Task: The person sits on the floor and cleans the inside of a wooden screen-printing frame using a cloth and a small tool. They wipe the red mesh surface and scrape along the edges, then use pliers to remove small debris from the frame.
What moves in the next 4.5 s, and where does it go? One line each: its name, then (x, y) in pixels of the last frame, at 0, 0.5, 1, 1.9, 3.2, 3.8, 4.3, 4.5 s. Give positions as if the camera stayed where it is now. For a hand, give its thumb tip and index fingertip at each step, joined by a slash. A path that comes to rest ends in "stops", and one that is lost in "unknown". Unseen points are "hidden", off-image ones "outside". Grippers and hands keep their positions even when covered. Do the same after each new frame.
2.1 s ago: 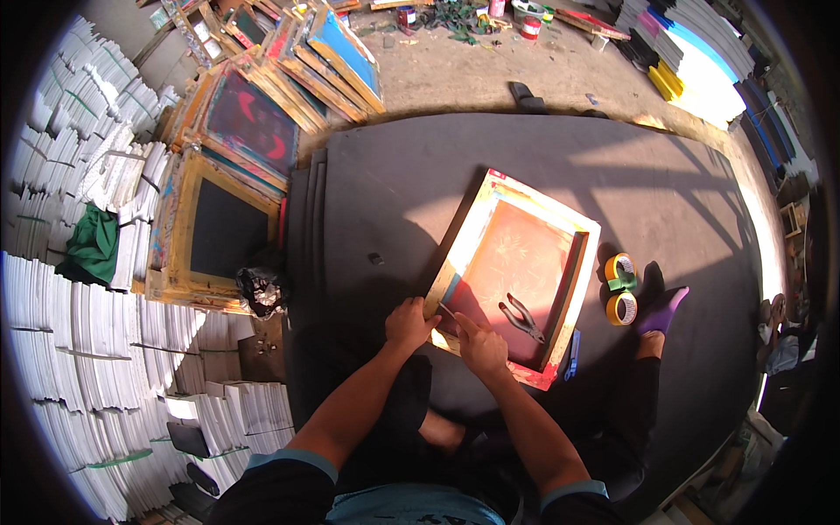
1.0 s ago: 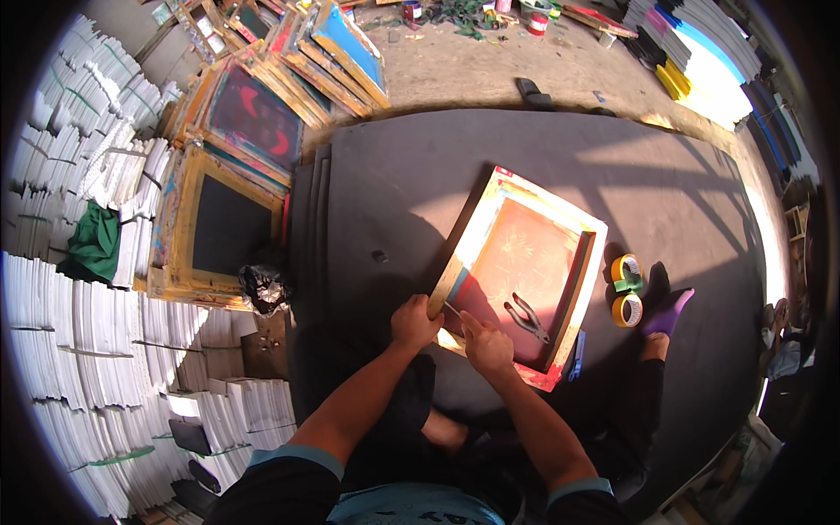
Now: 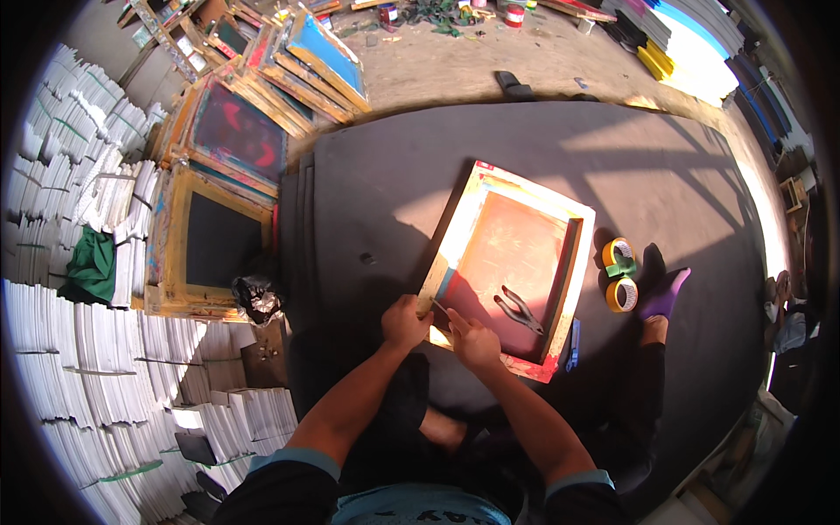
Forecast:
wooden screen-printing frame with red mesh: (508, 269) (511, 268) (511, 269) (510, 269) (540, 298) stops
small thin metal scraping tool: (445, 310) (447, 310) (446, 308) (445, 308) (476, 318) (479, 305) stops
left hand: (431, 314)/(417, 307) (431, 312)/(418, 305) (429, 312)/(418, 305) (430, 313)/(419, 306) (451, 328)/(436, 313) (460, 330)/(446, 301) stops
right hand: (453, 328)/(452, 318) (454, 321)/(452, 311) (455, 317)/(453, 306) (456, 315)/(451, 308) (482, 340)/(482, 319) (484, 325)/(485, 307) (475, 329)/(478, 312) (477, 328)/(480, 311)

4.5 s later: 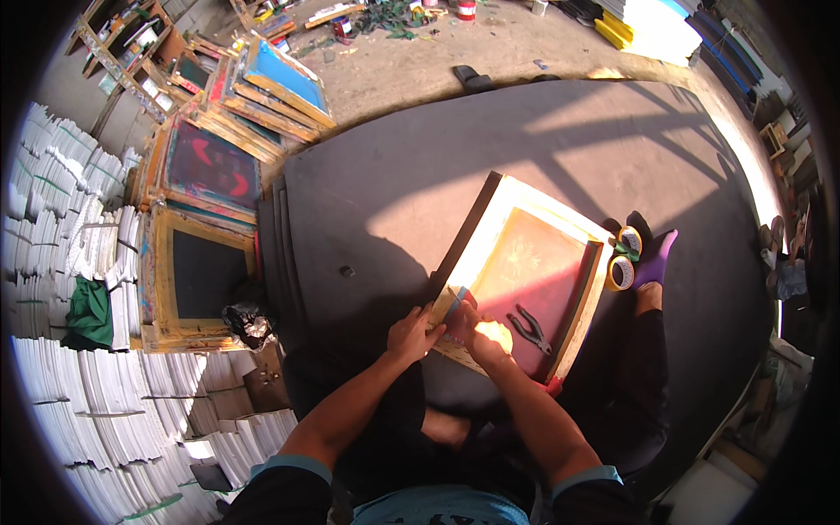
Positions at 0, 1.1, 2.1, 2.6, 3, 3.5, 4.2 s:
right hand: (464, 323)/(466, 306) (468, 320)/(465, 304) (470, 317)/(469, 305) (473, 309)/(468, 299) (471, 305)/(465, 298) (473, 303)/(466, 300) (477, 325)/(475, 313)

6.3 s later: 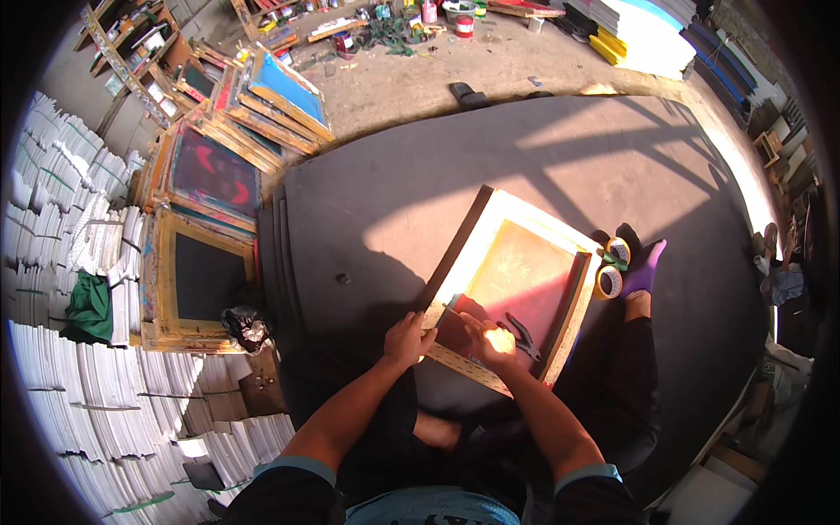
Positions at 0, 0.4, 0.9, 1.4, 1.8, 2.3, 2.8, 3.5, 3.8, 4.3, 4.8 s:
small thin metal scraping tool: (457, 314) (457, 310) (453, 309) (465, 308) (468, 293) (460, 291) (462, 292) (468, 294) (464, 291) (467, 302) (466, 303)
right hand: (467, 326)/(463, 314) (467, 319)/(461, 310) (463, 322)/(464, 312) (473, 323)/(472, 311) (478, 313)/(477, 302) (465, 309)/(466, 297) (467, 302)/(463, 293) (468, 300)/(462, 294) (467, 292)/(460, 290) (478, 315)/(478, 306) (474, 317)/(473, 306)

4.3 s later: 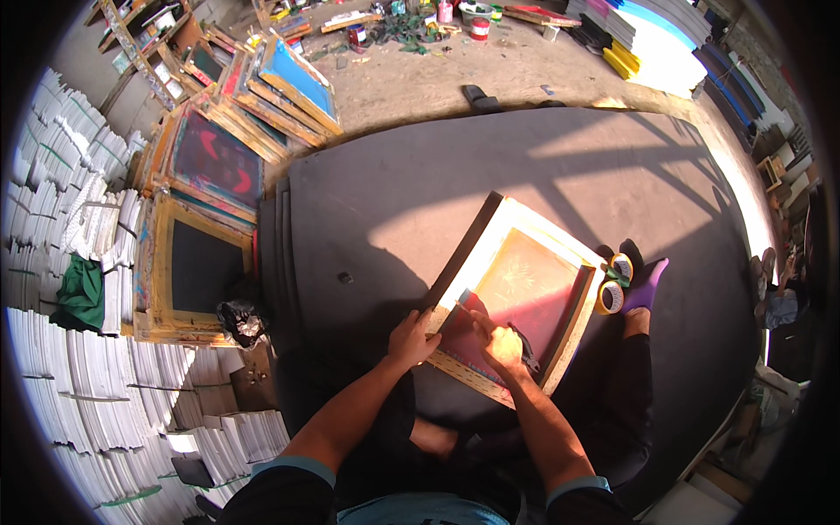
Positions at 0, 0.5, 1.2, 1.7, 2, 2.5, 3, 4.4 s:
small thin metal scraping tool: (470, 312) (469, 314) (465, 313) (467, 313) (469, 312) (474, 312) (471, 292) (477, 292)
right hand: (481, 327)/(481, 318) (476, 328)/(476, 318) (470, 327)/(470, 319) (473, 325)/(474, 316) (475, 323)/(474, 314) (480, 318)/(478, 313) (478, 305)/(479, 299) (480, 297)/(473, 295)

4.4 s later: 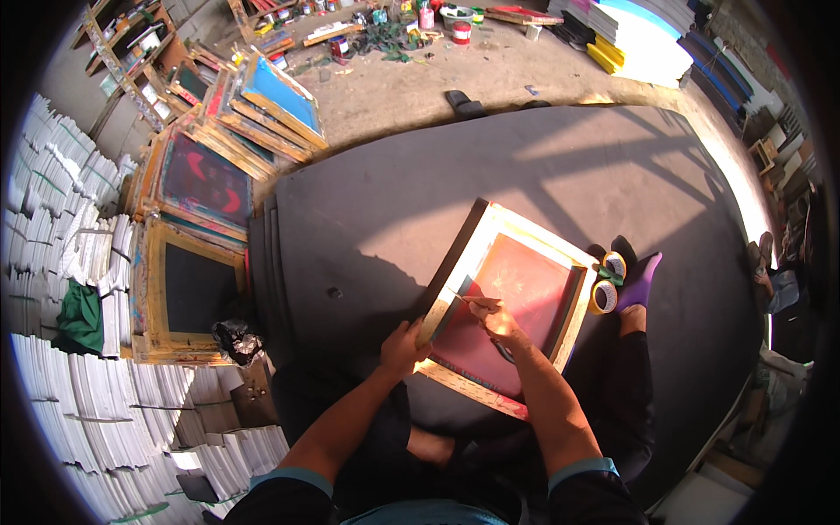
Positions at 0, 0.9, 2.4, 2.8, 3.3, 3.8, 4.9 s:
right hand: (473, 304)/(466, 302) (478, 319)/(480, 312) (475, 319)/(474, 308) (476, 317)/(478, 308) (484, 314)/(483, 305) (480, 302)/(482, 295) (479, 299)/(476, 291)

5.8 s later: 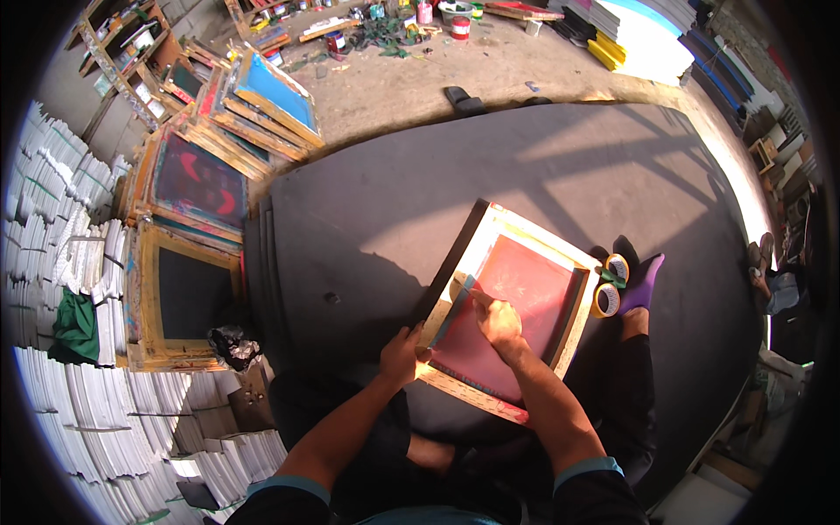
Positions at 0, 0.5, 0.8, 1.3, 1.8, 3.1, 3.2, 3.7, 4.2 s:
small thin metal scraping tool: (471, 291) (469, 294) (462, 290) (465, 291) (470, 293) (467, 302) (462, 301) (469, 303) (461, 305)

